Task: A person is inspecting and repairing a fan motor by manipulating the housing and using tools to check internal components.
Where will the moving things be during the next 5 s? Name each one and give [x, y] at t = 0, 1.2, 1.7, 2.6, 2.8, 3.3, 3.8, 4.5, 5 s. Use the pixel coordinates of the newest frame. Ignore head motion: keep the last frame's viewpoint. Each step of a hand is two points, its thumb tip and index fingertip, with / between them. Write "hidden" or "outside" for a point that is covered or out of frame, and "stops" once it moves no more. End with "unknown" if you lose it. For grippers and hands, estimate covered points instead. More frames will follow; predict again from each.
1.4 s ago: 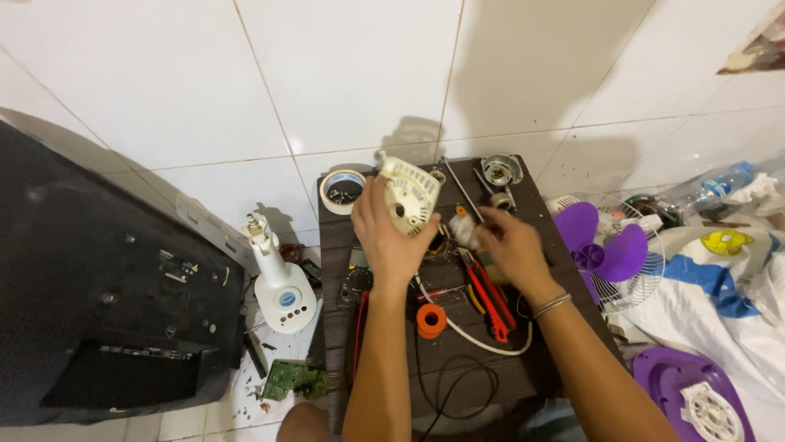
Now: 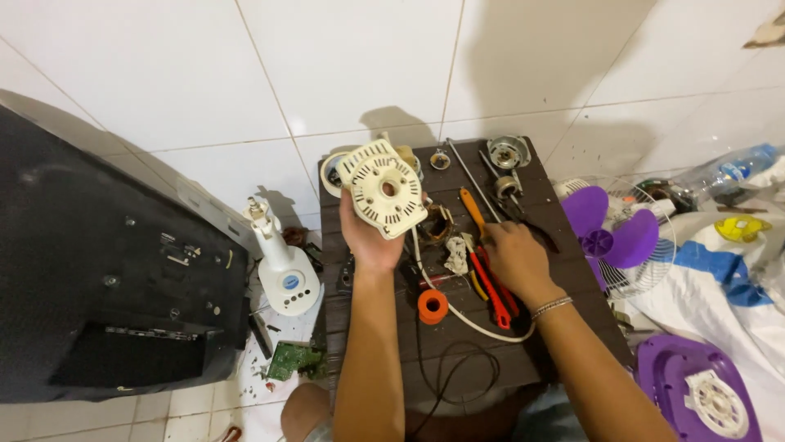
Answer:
cream plastic vented motor housing: [385, 189] [419, 214] [413, 197] [397, 192] [404, 194] [415, 197] [423, 203] stops
orange-handled paintbrush: [476, 217] [433, 181] [482, 168] [432, 199] [481, 192] [431, 210] [462, 174] [475, 189] [490, 173]
left hand: [342, 187]/[366, 165] [393, 188]/[417, 184] [376, 186]/[403, 175] [368, 187]/[392, 174] [371, 190]/[396, 175] [387, 186]/[412, 182] stops
right hand: [487, 247]/[487, 228] [413, 182]/[406, 181] [453, 177]/[454, 157] [414, 230]/[422, 221] [442, 197]/[443, 185] [417, 197]/[405, 197] [443, 183]/[438, 172] [444, 186]/[443, 172] [451, 184]/[451, 169]

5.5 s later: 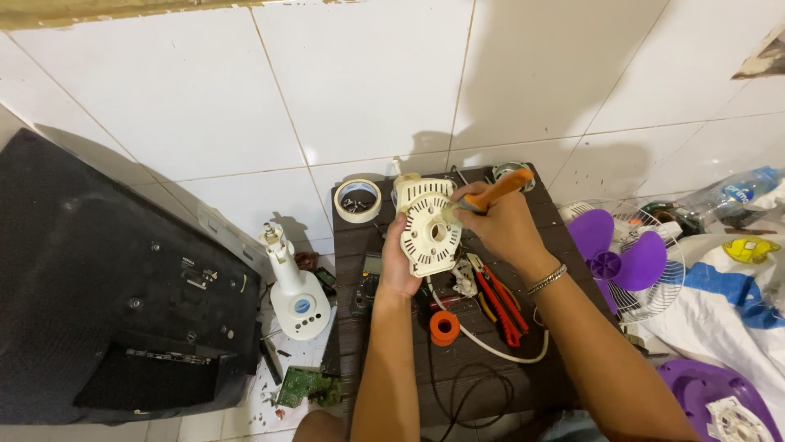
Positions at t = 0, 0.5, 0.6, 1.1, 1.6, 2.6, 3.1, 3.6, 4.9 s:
cream plastic vented motor housing: [429, 227] [429, 227] [431, 226] [408, 220] [421, 225] [429, 229] [422, 226] [410, 222] [413, 223]
orange-handled paintbrush: [486, 198] [465, 205] [470, 200] [514, 195] [506, 200] [488, 189] [467, 214] [448, 276] [470, 234]
left hand: [399, 211]/[424, 211] [403, 213]/[427, 211] [406, 214]/[428, 212] [368, 214]/[395, 202] [381, 220]/[408, 208] [403, 229]/[424, 217] [396, 222]/[417, 211] [370, 221]/[396, 204] [373, 215]/[405, 202]
right hand: [460, 215]/[455, 200] [444, 210]/[444, 205] [449, 208]/[446, 201] [469, 203]/[472, 193] [461, 199]/[466, 186] [458, 198]/[460, 190] [447, 225]/[447, 210] [425, 270]/[418, 258] [422, 257]/[423, 249]

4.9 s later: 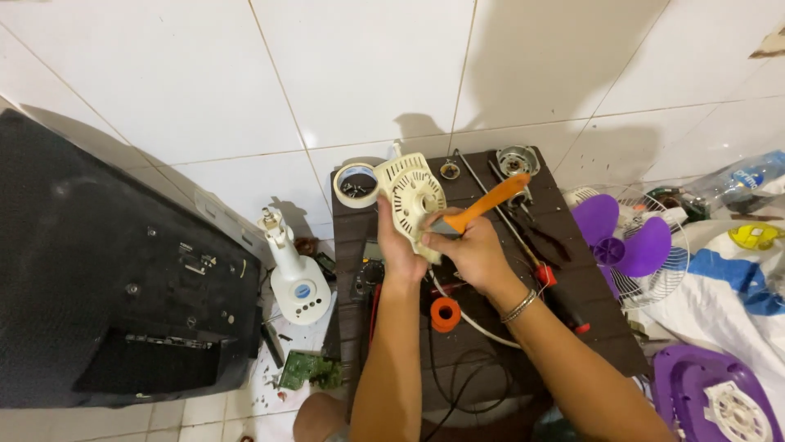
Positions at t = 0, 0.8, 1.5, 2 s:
cream plastic vented motor housing: [413, 203] [393, 194] [407, 195] [389, 202]
orange-handled paintbrush: [472, 214] [500, 198] [483, 212] [483, 212]
left hand: [372, 195]/[405, 181] [345, 199]/[369, 177] [379, 192]/[377, 176] [358, 195]/[396, 175]
right hand: [423, 238]/[425, 229] [482, 218]/[484, 199] [459, 263]/[465, 237] [460, 272]/[466, 243]

